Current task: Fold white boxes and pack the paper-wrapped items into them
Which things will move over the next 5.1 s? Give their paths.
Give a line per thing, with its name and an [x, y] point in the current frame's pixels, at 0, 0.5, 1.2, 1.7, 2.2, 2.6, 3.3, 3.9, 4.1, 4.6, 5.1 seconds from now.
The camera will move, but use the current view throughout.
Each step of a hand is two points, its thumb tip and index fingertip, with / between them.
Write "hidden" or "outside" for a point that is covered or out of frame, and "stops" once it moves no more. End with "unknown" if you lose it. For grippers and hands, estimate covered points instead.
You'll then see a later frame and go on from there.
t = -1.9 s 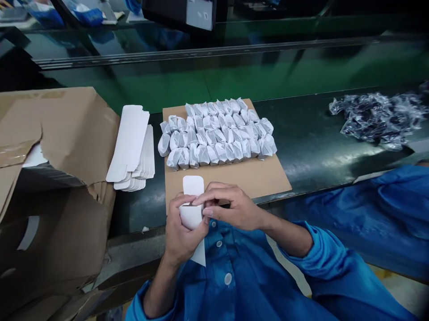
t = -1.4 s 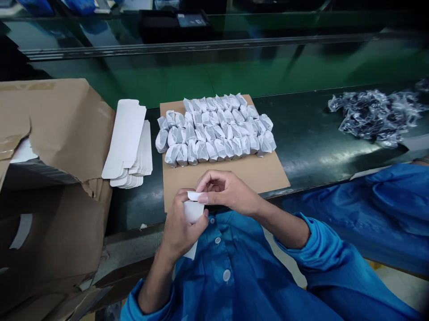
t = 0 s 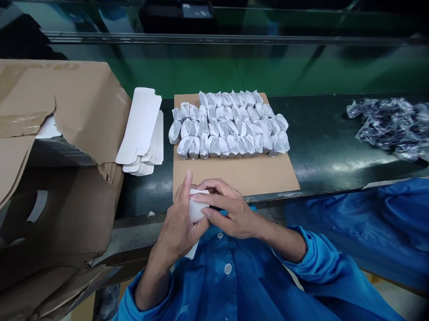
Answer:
white cardboard box: [197, 211] [196, 214] [211, 232] [209, 236] [189, 205] [189, 202] [143, 213] [174, 204] [185, 206] [193, 210] [198, 214]
paper-wrapped item: [184, 147] [184, 147] [184, 147] [184, 147] [184, 147] [184, 147] [189, 185] [227, 168] [228, 165] [223, 197] [225, 201]
left hand: [208, 209]/[187, 171] [214, 221]/[175, 186] [192, 227]/[188, 211] [195, 227]/[184, 216] [163, 203]/[139, 191] [186, 220]/[177, 200] [156, 222]/[130, 208] [173, 213]/[158, 192] [178, 215]/[167, 196] [188, 218]/[183, 196] [193, 220]/[188, 199]
right hand: [206, 211]/[190, 200] [211, 228]/[203, 196] [217, 222]/[208, 214] [211, 233]/[210, 213] [206, 228]/[200, 200] [188, 164]/[184, 162] [195, 183]/[184, 179] [229, 167]/[233, 161] [229, 174]/[229, 161] [231, 208]/[217, 194] [243, 202]/[225, 201]

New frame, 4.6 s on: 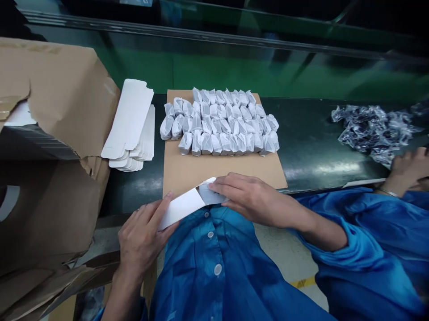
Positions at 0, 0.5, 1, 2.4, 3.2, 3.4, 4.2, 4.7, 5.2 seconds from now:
white cardboard box: [182, 206] [187, 210] [208, 239] [208, 239] [193, 197] [275, 169] [340, 161] [340, 161] hidden
white cardboard box: [128, 119] [128, 119] [128, 119] [128, 119] [128, 119] [128, 119] [139, 115] [207, 186] [225, 199]
paper-wrapped item: [212, 193] [215, 196] [215, 228] [209, 228] hidden hidden hidden hidden hidden
left hand: [177, 214]/[173, 192] [183, 217]/[177, 195] [211, 241]/[216, 243] [211, 246]/[217, 232] [216, 194]/[198, 178] [254, 182]/[225, 142] [138, 137]/[134, 125] [186, 181]/[184, 181] [199, 200]/[203, 194]
right hand: [220, 204]/[207, 190] [232, 197]/[215, 196] [236, 260]/[223, 248] [221, 256]/[211, 244] [231, 208]/[233, 179] [267, 184]/[280, 165] [172, 172]/[175, 142] [218, 204]/[216, 178] [230, 210]/[221, 183]

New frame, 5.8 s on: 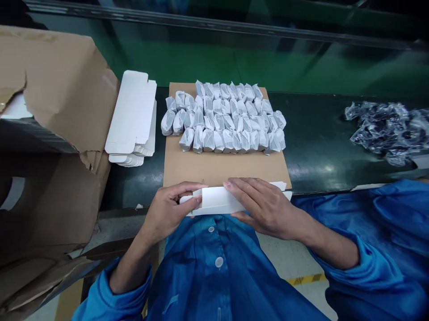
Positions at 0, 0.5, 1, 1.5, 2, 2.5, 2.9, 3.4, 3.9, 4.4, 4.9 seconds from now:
white cardboard box: [227, 200] [192, 186] [190, 209] [193, 211] [192, 212] [164, 202] [178, 193] [161, 204] [129, 208] [166, 202] [177, 198]
paper-wrapped item: [187, 139] [187, 139] [187, 139] [187, 139] [187, 139] [187, 139] [187, 139] [174, 144] [192, 170] [199, 160] [230, 162]
left hand: [201, 196]/[204, 189] [207, 208]/[166, 169] [206, 203]/[195, 190] [209, 206]/[173, 174] [203, 209]/[190, 176] [135, 181]/[126, 166] [168, 204]/[139, 178] [165, 221]/[150, 200] [152, 218]/[135, 204] [166, 210]/[151, 189] [166, 205]/[160, 186]
right hand: [233, 211]/[226, 186] [214, 205]/[218, 177] [225, 163]/[213, 166] [194, 195]/[191, 191] [200, 212]/[188, 204] [186, 224]/[182, 194] [191, 201]/[182, 191] [176, 142]/[178, 146] [193, 178]/[194, 160] [203, 171]/[204, 156] [226, 177]/[224, 159]

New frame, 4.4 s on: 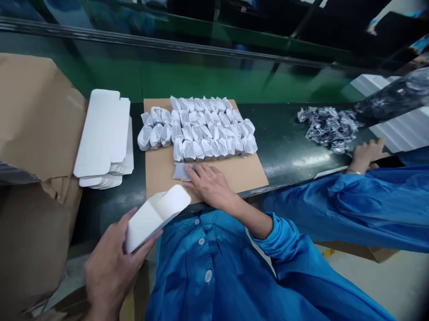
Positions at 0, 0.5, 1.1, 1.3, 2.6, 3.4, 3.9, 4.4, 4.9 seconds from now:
white cardboard box: [153, 218] [164, 213] [178, 213] [188, 202] [279, 156] hidden hidden hidden hidden
white cardboard box: [101, 133] [101, 133] [101, 133] [101, 133] [190, 204] [170, 186] [181, 210] [183, 206] [184, 216]
paper-wrapped item: [183, 171] [211, 169] hidden hidden hidden hidden hidden hidden hidden
left hand: [154, 228]/[134, 208] [153, 223]/[144, 204] [167, 218]/[167, 198] [183, 210]/[180, 190] [158, 202]/[162, 198] [192, 209]/[141, 178] [195, 208]/[183, 192] [194, 206]/[159, 177] [194, 214]/[172, 183]
right hand: [188, 181]/[188, 166] [210, 184]/[205, 167] [209, 204]/[188, 195] [208, 198]/[192, 188] [203, 212]/[192, 184] [200, 204]/[196, 182] [206, 167]/[194, 170] [184, 193]/[183, 190] [188, 210]/[181, 208]

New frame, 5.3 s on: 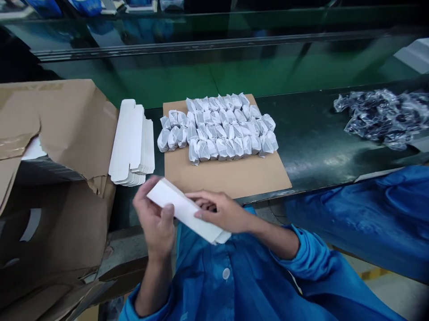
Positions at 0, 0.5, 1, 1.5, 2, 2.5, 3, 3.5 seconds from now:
white cardboard box: [186, 210] [182, 218] [143, 220] [168, 213] [179, 215] [185, 204] [319, 154] [328, 154]
white cardboard box: [127, 138] [127, 138] [127, 138] [127, 138] [127, 138] [127, 138] [127, 135] [195, 172]
paper-wrapped item: [194, 152] [186, 153] [190, 180] [218, 161] [200, 197] hidden hidden hidden
left hand: [178, 206]/[150, 182] [170, 225]/[168, 208] [148, 233]/[127, 216] [161, 224]/[150, 208] [171, 223]/[165, 208] [180, 208]/[179, 193] [137, 153]/[129, 144] [195, 226]/[168, 200]
right hand: [193, 214]/[184, 192] [179, 155]/[185, 161] [198, 175]/[183, 177] [215, 181]/[209, 157] [214, 198]/[208, 197] [209, 206]/[193, 179] [338, 121]/[328, 120] [193, 182]/[190, 176]

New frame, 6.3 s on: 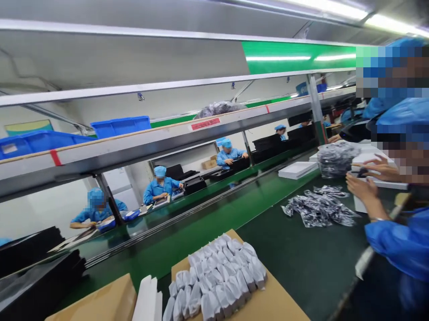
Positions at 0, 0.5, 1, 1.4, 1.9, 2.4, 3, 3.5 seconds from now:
paper-wrapped item: [208, 306] [208, 306] [208, 306] [208, 306] [208, 306] outside outside outside
right hand: [366, 165]/[349, 175] [314, 195]/[300, 190] outside outside outside outside outside outside/[198, 317]

